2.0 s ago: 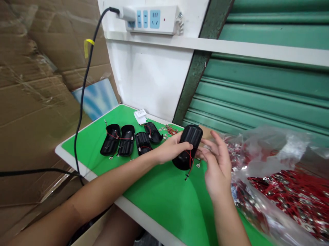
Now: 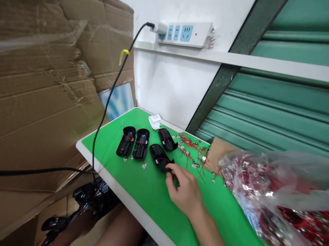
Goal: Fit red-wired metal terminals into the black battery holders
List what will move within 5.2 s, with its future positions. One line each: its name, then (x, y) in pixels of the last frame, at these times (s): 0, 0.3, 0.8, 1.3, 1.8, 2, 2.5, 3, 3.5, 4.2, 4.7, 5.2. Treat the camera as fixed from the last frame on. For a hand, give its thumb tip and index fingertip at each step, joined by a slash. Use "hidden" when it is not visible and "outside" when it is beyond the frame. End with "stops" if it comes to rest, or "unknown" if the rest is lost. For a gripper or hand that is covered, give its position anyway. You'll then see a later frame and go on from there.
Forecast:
black battery holder with red wires: (161, 158) (170, 170) (209, 176) (208, 150) (211, 163) (214, 167) (214, 169) (216, 167) (208, 159) stops
right hand: (172, 172)/(166, 168) (176, 175)/(185, 177) (230, 174)/(225, 173) (211, 163)/(214, 156) (225, 163)/(230, 156) (226, 160)/(227, 162) (227, 162)/(226, 160) (227, 162)/(227, 162) (215, 165)/(209, 160) (216, 165)/(235, 155) (216, 165)/(233, 157) (215, 165)/(232, 158)

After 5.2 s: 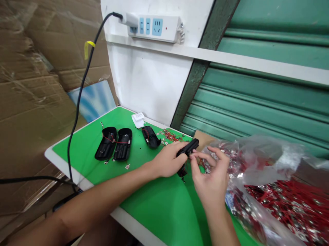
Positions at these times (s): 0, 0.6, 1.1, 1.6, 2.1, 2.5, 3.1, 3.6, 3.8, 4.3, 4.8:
right hand: (193, 156)/(206, 147) (192, 155)/(203, 150) (192, 155)/(205, 153) (191, 155)/(203, 152) (192, 155)/(203, 154) stops

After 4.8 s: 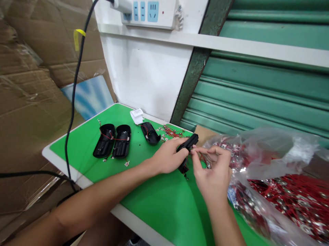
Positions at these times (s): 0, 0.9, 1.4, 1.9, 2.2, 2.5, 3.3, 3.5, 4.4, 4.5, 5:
black battery holder with red wires: (187, 148) (189, 147) (195, 151) (194, 149) (194, 149) (195, 149) (189, 152) (189, 152) (178, 132) (176, 131) (178, 136)
left hand: (187, 151)/(197, 149) (190, 154)/(197, 142) (190, 152)/(199, 145) (191, 151)/(198, 140) (192, 151)/(198, 139) (191, 150)/(198, 140) (188, 152)/(200, 144) (190, 152)/(201, 145) (181, 130)/(183, 125) (176, 128)/(179, 123) (178, 133)/(179, 136)
right hand: (192, 151)/(204, 150) (191, 153)/(198, 151) (198, 148)/(214, 132) (190, 151)/(204, 132) (190, 150)/(203, 134) (189, 150)/(204, 135) (192, 152)/(204, 133) (192, 152)/(205, 134) (191, 156)/(191, 156) (189, 159)/(190, 160) (190, 158)/(190, 160)

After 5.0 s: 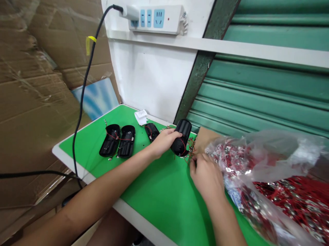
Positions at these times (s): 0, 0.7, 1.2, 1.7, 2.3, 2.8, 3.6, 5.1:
black battery holder with red wires: (181, 137) (184, 144) (187, 144) (186, 145) (186, 147) (188, 149) (187, 149) (185, 153)
red wire with metal terminal: (192, 157) (196, 156) (201, 150) (200, 154) (198, 153) (203, 153) (202, 152) (197, 150)
left hand: (182, 135)/(183, 138) (187, 142)/(185, 145) (186, 141)/(197, 146) (183, 141)/(195, 148) (185, 143)/(196, 150) (188, 146)/(196, 154) (190, 145)/(189, 151) (186, 145)/(184, 152)
right hand: (194, 160)/(193, 161) (200, 152)/(198, 155) (202, 147)/(202, 145) (199, 152)/(198, 150) (198, 152)/(197, 152) (204, 151)/(205, 150) (202, 149)/(202, 151) (194, 151)/(192, 153)

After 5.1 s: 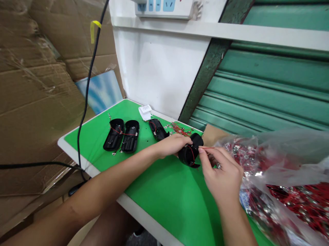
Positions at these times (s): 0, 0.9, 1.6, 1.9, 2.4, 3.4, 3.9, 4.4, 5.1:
black battery holder with red wires: (191, 150) (193, 146) (197, 148) (198, 148) (200, 147) hidden hidden hidden hidden
black battery holder with red wires: (158, 130) (158, 130) (158, 130) (158, 130) (158, 130) (158, 130) (158, 130) (162, 138) (190, 156)
red wire with metal terminal: (206, 148) (204, 146) (197, 156) (199, 155) (201, 159) hidden hidden hidden hidden
left hand: (192, 142)/(190, 149) (195, 146)/(199, 140) (200, 148)/(201, 138) (201, 150)/(202, 138) (201, 153)/(201, 139) unknown
right hand: (201, 149)/(199, 151) (203, 148)/(203, 143) (201, 148)/(208, 134) (201, 150)/(210, 135) (201, 149)/(208, 136) (207, 150)/(210, 137) (170, 156)/(165, 145) (167, 155)/(161, 151) (206, 147)/(212, 154)

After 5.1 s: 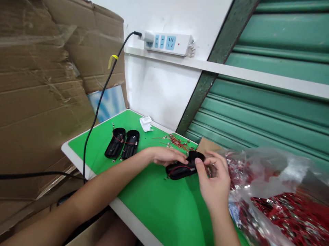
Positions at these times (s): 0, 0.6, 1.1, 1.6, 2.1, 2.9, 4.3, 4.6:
black battery holder with red wires: (184, 167) (185, 146) (192, 164) (193, 162) (191, 159) (193, 159) (188, 162) (188, 162)
left hand: (191, 165)/(190, 164) (187, 142)/(185, 139) (196, 156)/(200, 163) (197, 161)/(196, 159) (191, 163)/(195, 157) (194, 161)/(195, 161) (189, 159)/(195, 158) (189, 159)/(195, 160)
right hand: (198, 158)/(203, 165) (196, 157)/(194, 154) (205, 157)/(212, 156) (199, 155)/(205, 158) (195, 158)/(195, 155) (190, 158)/(190, 157) (193, 162)/(200, 153) (193, 162)/(202, 155)

